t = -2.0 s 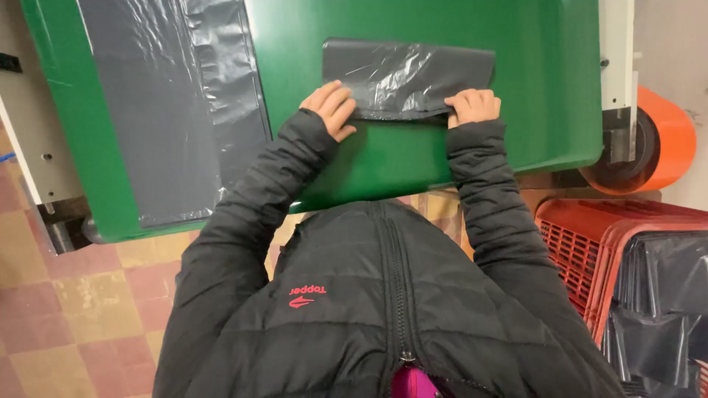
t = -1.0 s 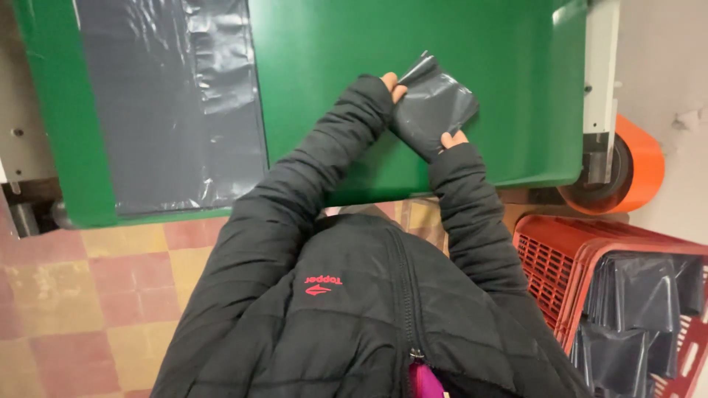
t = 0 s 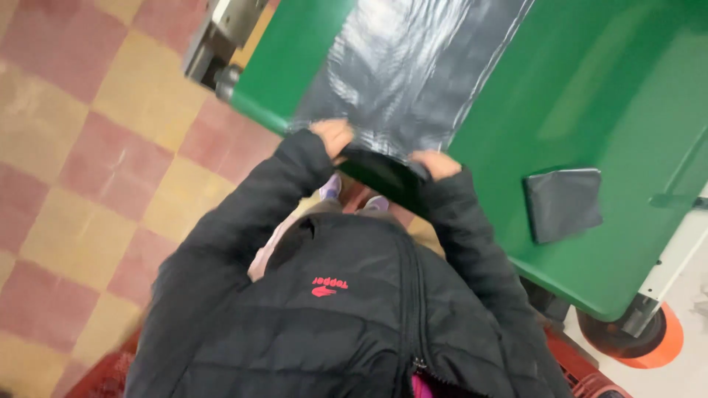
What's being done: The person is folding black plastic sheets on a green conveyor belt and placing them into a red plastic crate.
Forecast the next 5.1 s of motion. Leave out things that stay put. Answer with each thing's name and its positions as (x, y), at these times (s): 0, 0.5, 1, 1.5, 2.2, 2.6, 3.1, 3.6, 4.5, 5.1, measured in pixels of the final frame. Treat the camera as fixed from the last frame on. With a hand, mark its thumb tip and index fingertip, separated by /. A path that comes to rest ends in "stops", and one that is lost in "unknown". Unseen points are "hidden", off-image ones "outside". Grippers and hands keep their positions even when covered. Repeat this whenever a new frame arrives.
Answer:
black plastic sheet: (407, 72) (442, 63) (435, 44) (430, 48) (444, 83) (447, 117) (460, 118) (569, 141) (578, 195) outside
left hand: (344, 158)/(350, 136) (418, 0)/outside outside outside/(396, 13) (365, 97)/(376, 87) (414, 94)/(405, 121) (430, 96)/(425, 73) (538, 113)/(529, 97) (536, 170)/(556, 162) (545, 331)/(576, 331)
right hand: (410, 175)/(411, 157) (508, 90)/(518, 73) (490, 33)/(519, 5) (480, 85)/(480, 68) (451, 132)/(454, 116) (411, 166)/(407, 153) (441, 142)/(439, 127) (570, 152)/(599, 156) (562, 186)/(608, 178) outside

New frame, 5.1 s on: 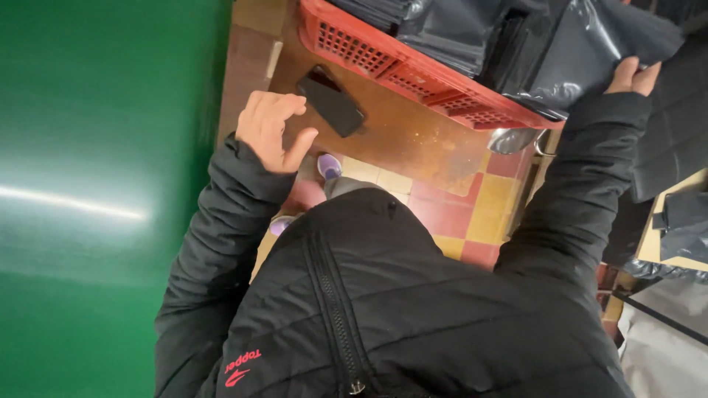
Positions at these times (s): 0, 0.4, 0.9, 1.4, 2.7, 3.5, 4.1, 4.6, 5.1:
black plastic sheet: (597, 53) (550, 53) (562, 56) hidden hidden hidden hidden hidden hidden
left hand: (309, 130)/(296, 102) (285, 144)/(270, 120) (216, 122)/(194, 97) (159, 99)/(146, 112) (89, 52)/(87, 40) outside outside (65, 32)/outside outside
right hand: (629, 52)/(654, 32) (565, 71)/(603, 25) (552, 3)/outside outside outside outside outside outside outside

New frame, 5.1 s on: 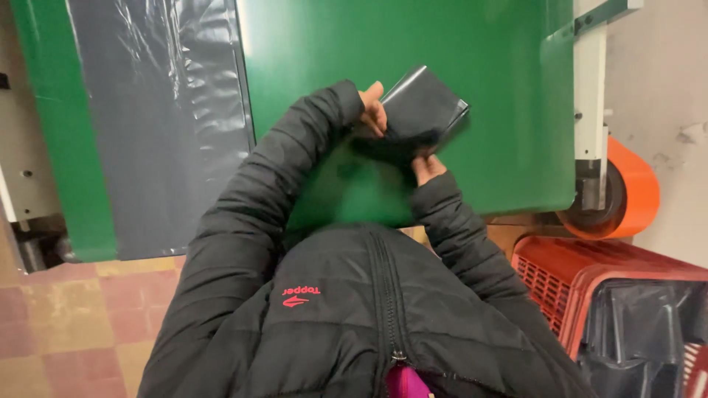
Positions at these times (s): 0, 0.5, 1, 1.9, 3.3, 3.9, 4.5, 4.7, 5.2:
black plastic sheet: (420, 113) (406, 112) (387, 120) (387, 120) (387, 120) (387, 120) (387, 120) (387, 120) hidden
black plastic sheet: (166, 122) (166, 122) (166, 122) (208, 124) (210, 124) (249, 141) (251, 129) (294, 116) (372, 89)
left hand: (384, 129)/(379, 127) (367, 106)/(347, 91) (232, 251)/(223, 215) (167, 64)/(162, 57) (179, 141)/(170, 118) (247, 156)/(248, 155) (227, 119)/(208, 111) (265, 117)/(255, 107) (360, 68)/(343, 49)
right hand: (412, 161)/(405, 152) (449, 142)/(454, 136) (265, 248)/(231, 210) (284, 79)/(290, 68) (274, 153)/(262, 149) (263, 190)/(250, 183) (274, 148)/(285, 144) (322, 128)/(342, 110) (389, 89)/(420, 73)

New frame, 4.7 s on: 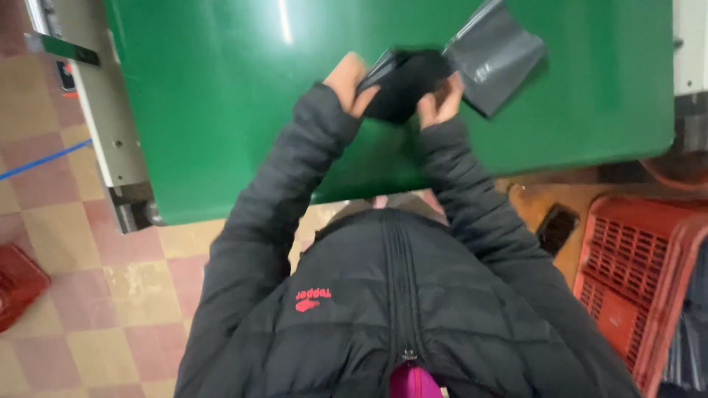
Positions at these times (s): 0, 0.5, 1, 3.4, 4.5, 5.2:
black plastic sheet: (407, 84) (483, 46) (459, 69) hidden hidden hidden
left hand: (375, 88)/(364, 78) (460, 24)/(441, 4) (457, 53)/(444, 37) (444, 138)/(449, 109) (263, 41)/(263, 28) outside
right hand: (424, 97)/(444, 74) (504, 43)/(546, 20) (475, 70)/(530, 28) outside outside outside

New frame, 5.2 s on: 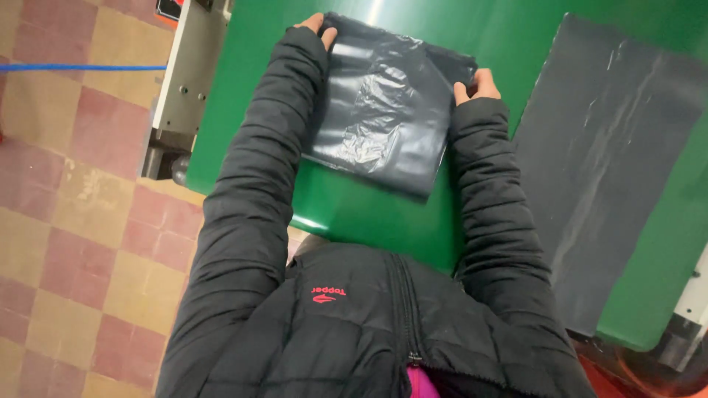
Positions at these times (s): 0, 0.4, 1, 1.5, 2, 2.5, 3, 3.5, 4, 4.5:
black plastic sheet: (387, 111) (381, 114) (383, 149) (388, 182) (380, 191) (383, 187) (348, 166) stops
black plastic sheet: (603, 160) (603, 160) (603, 160) (603, 160) (603, 160) (603, 160) (603, 160) (487, 175) (466, 160) (468, 158)
left hand: (332, 33)/(316, 15) (335, 37)/(323, 28) (322, 82)/(359, 92) (322, 180)/(318, 145) (349, 191)/(351, 192) (352, 155)/(337, 151) (425, 265)/(449, 250) (456, 258)/(462, 250) (450, 92)/(440, 80) (470, 167)/(471, 151)
right hand: (455, 86)/(470, 73) (442, 84)/(465, 59) (440, 162)/(439, 157) (429, 205)/(427, 196) (353, 222)/(347, 208) (387, 197)/(384, 208) (433, 267)/(428, 252) (544, 281)/(534, 266) (552, 142)/(579, 126) (537, 135)/(548, 128)

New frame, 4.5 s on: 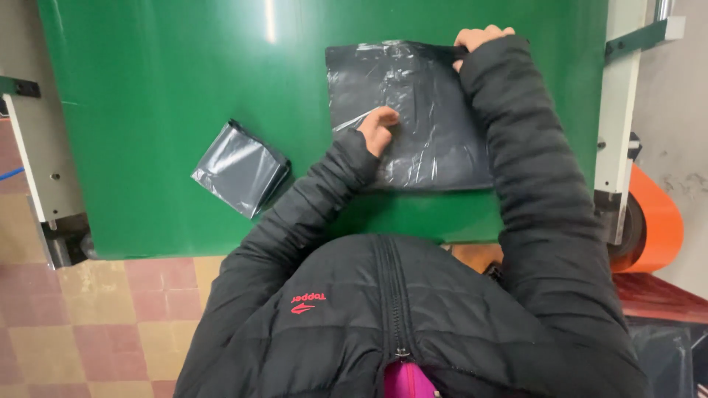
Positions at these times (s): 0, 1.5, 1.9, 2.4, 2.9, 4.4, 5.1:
black plastic sheet: (407, 115) (460, 149) (463, 166) (256, 172) (244, 162) (563, 381) outside
left hand: (389, 126)/(390, 109) (440, 121)/(425, 116) (456, 141)/(449, 130) (260, 142)/(249, 133) (265, 138)/(238, 115) (544, 387)/(582, 384) (421, 358)/(415, 335)
right hand: (455, 67)/(463, 54) (478, 162)/(465, 153) (474, 174)/(483, 160) (305, 171)/(320, 138) (290, 161)/(309, 132) (550, 369)/(579, 380) (475, 350)/(495, 347)

